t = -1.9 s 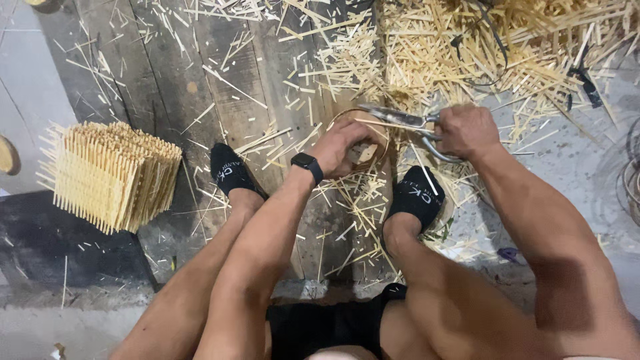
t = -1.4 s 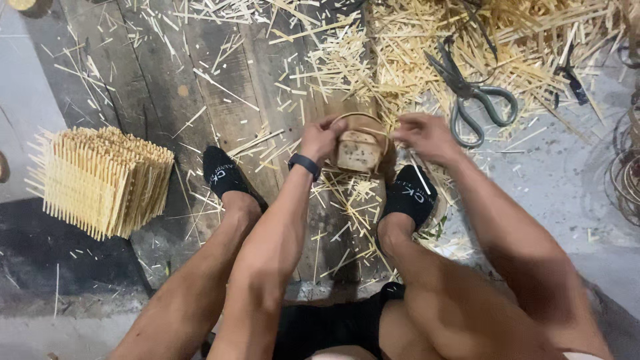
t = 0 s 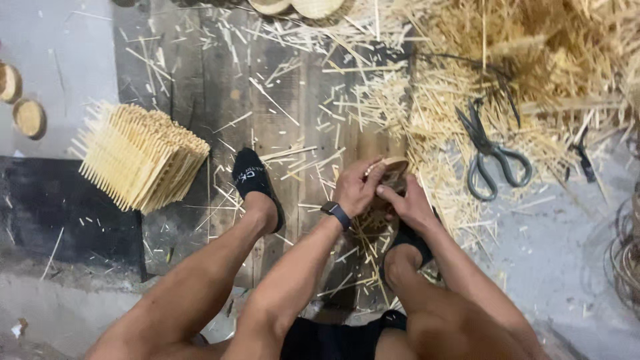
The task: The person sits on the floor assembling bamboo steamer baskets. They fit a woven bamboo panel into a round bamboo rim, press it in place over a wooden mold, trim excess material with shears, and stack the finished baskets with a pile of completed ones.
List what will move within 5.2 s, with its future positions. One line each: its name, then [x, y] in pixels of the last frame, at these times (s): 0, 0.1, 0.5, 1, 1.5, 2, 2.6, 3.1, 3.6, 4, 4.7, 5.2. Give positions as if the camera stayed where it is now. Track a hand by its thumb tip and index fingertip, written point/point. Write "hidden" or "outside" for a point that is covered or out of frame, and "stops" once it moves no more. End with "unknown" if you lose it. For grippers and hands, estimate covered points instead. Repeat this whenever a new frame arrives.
round wooden mold: [388, 186] [391, 181] [392, 174] [414, 181] [390, 174] [371, 162] [378, 159] [378, 162] [378, 162] [378, 162] hidden hidden
round woven bamboo basket: [388, 170] [386, 166] [387, 161] [338, 147] hidden hidden hidden hidden hidden hidden hidden hidden
stack of woven bamboo panels: [142, 155] [142, 155] [142, 155] [142, 155] [142, 155] [142, 155] [148, 150] [157, 136] [203, 118] stops
woven bamboo panel: hidden hidden hidden hidden hidden hidden hidden hidden hidden [203, 107] [356, 139] [372, 159]
left hand: [383, 168]/[380, 157] [385, 168]/[385, 156] [391, 151]/[391, 145] [333, 104]/[331, 112] [369, 162]/[365, 169] [200, 153]/[174, 118] [176, 180]/[125, 148] [206, 170]/[154, 134] [253, 149]/[228, 108] [195, 112]/[182, 113] [316, 123]/[316, 123] [348, 163]/[337, 153]
right hand: [382, 189]/[390, 179] [385, 187]/[391, 180] [392, 174]/[393, 178] [441, 181]/[421, 184] [416, 176]/[397, 168] [387, 172]/[382, 171] [395, 181]/[392, 181] [399, 189]/[394, 194] [399, 188]/[394, 195] [403, 175]/[398, 182] [424, 153]/[409, 152] [395, 167]/[399, 160]

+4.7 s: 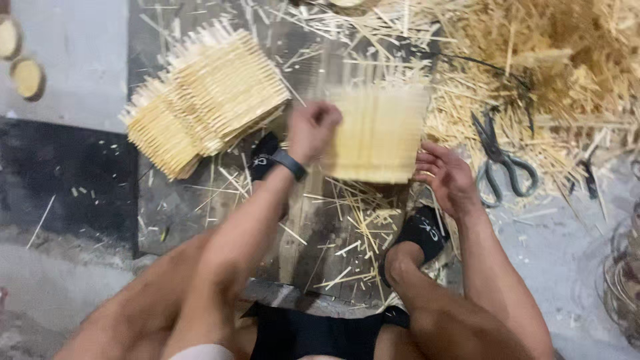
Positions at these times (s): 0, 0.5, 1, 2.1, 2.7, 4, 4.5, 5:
woven bamboo panel: [375, 132] [386, 155] stops
round bamboo rim: hidden hidden hidden hidden [528, 157] [390, 127] [382, 172] [385, 161]
left hand: [332, 113]/[332, 113] [359, 157]/[347, 146] [343, 150]/[330, 139] [301, 120]/[264, 91] [487, 209]/[504, 185] [326, 99]/[346, 110] [368, 125]/[352, 142] [358, 142]/[355, 136]
right hand: [438, 154]/[422, 152] [406, 165]/[409, 160] [525, 192]/[541, 189] [548, 227]/[566, 225] [511, 189]/[514, 191] [426, 128]/[408, 122] [422, 139]/[426, 155] [414, 156]/[418, 153]

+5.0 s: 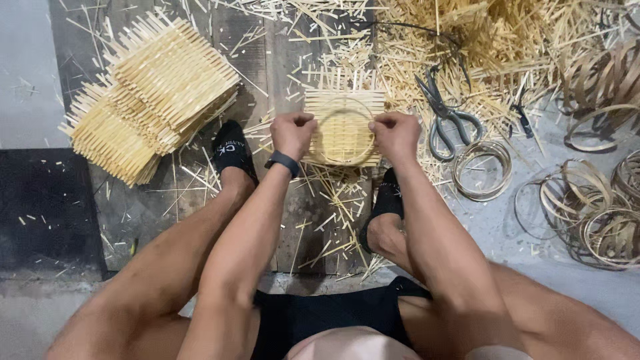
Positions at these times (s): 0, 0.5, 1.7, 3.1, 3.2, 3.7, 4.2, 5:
woven bamboo panel: [343, 125] [342, 125] [341, 123] [351, 123] [351, 124] [346, 126] [348, 114] [352, 95]
left hand: [315, 117]/[312, 112] [316, 121]/[303, 117] [315, 123]/[309, 116] [354, 97]/[347, 100] [353, 95]/[344, 101] [356, 94]/[346, 100] [342, 122]/[341, 110] [349, 132]/[340, 92]
right hand: [370, 123]/[373, 120] [364, 121]/[377, 118] [365, 123]/[368, 121] [335, 153]/[333, 166] [339, 151]/[338, 164] [361, 112]/[366, 122] [504, 110]/[517, 109] [440, 154]/[454, 132]

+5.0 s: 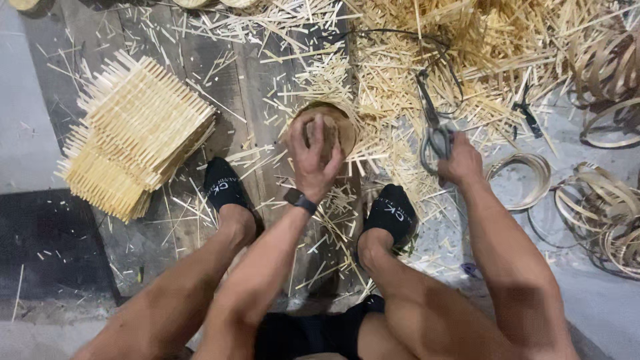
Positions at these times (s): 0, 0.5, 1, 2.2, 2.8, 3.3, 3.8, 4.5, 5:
metal shears: [433, 125] [405, 183] [390, 149] [384, 139] [392, 137] [389, 137] [382, 133] [417, 130] [439, 125]
round wooden mold: [326, 132] [337, 147] [348, 150] [344, 152] [336, 146] [333, 145] [337, 144] [336, 149] [344, 165]
woven bamboo panel: [325, 115] [325, 115] [341, 138] [343, 148] [336, 142] [331, 141] [335, 141] [332, 142] [345, 151]
left hand: [336, 148]/[319, 112] [358, 160]/[318, 129] [360, 166]/[331, 128] [336, 164]/[348, 133] [350, 162]/[329, 134] [346, 161]/[331, 134] [342, 162]/[328, 134] [332, 165]/[333, 135] [344, 132]/[342, 126]
right hand: [438, 160]/[453, 135] [395, 196]/[413, 188] [401, 165]/[423, 152] [404, 152]/[421, 139] [409, 148]/[424, 139] [400, 152]/[425, 135] [399, 148]/[417, 132] [418, 145]/[436, 144] [366, 148]/[369, 143]

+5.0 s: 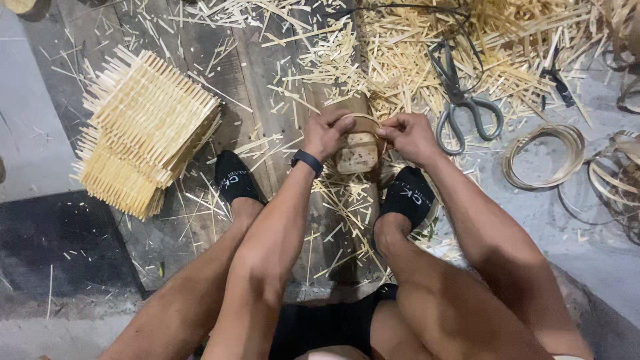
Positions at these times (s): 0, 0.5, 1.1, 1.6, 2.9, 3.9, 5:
round wooden mold: [357, 150] [354, 137] [351, 152] [364, 148] [345, 147] [339, 142] hidden
woven bamboo panel: [357, 135] [354, 140] [340, 149] [352, 132] hidden hidden hidden
woven bamboo panel: hidden hidden hidden hidden [155, 107] [127, 65] [328, 138]
left hand: [355, 115]/[352, 108] [330, 134]/[336, 131] [335, 148]/[334, 140] [337, 125]/[340, 117] [206, 112]/[197, 101] [150, 107]/[143, 92] [308, 150]/[299, 142]
right hand: [379, 130]/[381, 125] [377, 146]/[376, 151] [374, 145]/[378, 137] [367, 146]/[366, 146] [357, 144]/[359, 141] [387, 120]/[376, 128] [409, 128]/[413, 117]

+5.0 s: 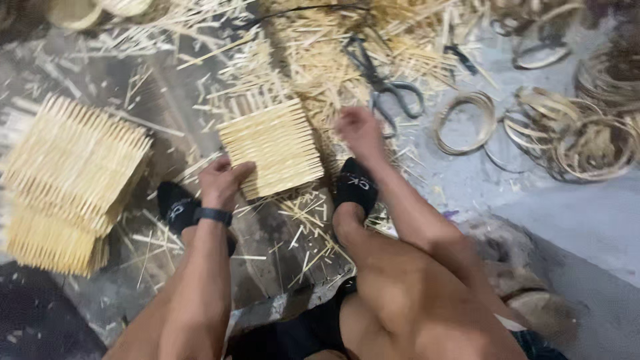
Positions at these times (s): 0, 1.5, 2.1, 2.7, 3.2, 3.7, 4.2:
woven bamboo panel: [271, 147] [270, 161] stops
round bamboo rim: hidden [521, 96] [520, 77] [403, 206] [273, 119] [274, 165] [270, 128]
left hand: [252, 162]/[242, 157] [248, 130]/[234, 113] [421, 118]/[414, 108] [306, 48]/[325, 140] [192, 108]/[238, 94] [235, 116]/[236, 135] [235, 130]/[230, 128]
right hand: [344, 121]/[345, 110] [545, 75]/[518, 46] [637, 51]/outside [362, 149]/[374, 138] [313, 99]/[296, 96] [283, 111]/[295, 140] [307, 120]/[309, 110]

